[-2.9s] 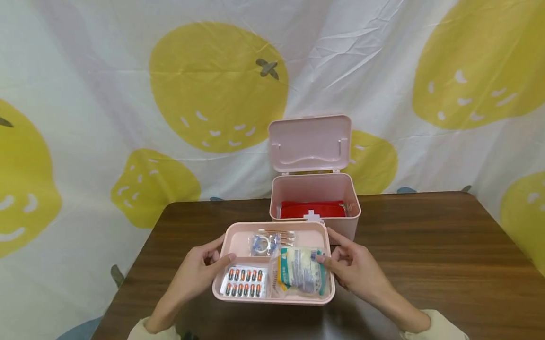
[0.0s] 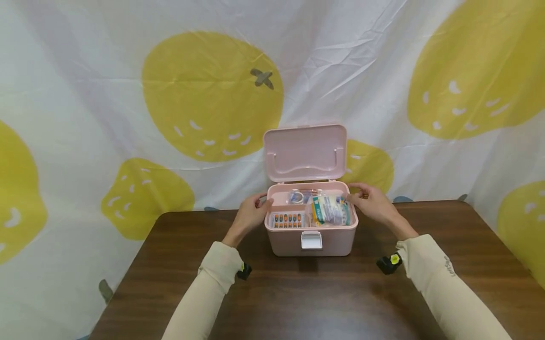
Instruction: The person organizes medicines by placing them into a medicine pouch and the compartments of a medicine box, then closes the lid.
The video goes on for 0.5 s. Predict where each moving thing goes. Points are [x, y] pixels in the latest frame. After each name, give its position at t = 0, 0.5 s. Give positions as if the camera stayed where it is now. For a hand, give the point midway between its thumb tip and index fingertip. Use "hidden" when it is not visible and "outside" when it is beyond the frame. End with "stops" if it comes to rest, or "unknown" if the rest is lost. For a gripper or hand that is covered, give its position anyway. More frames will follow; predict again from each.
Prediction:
left hand: [275, 194] [273, 174]
right hand: [345, 189] [339, 169]

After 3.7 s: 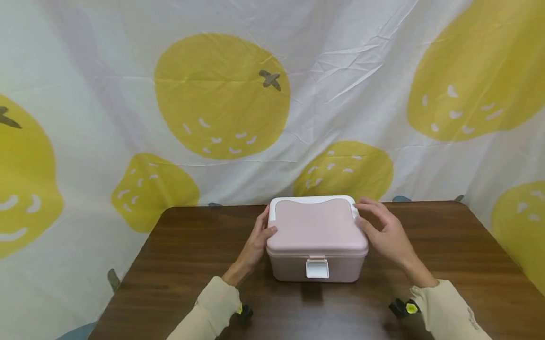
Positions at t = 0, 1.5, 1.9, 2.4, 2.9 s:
right hand: [350, 212] [312, 252] stops

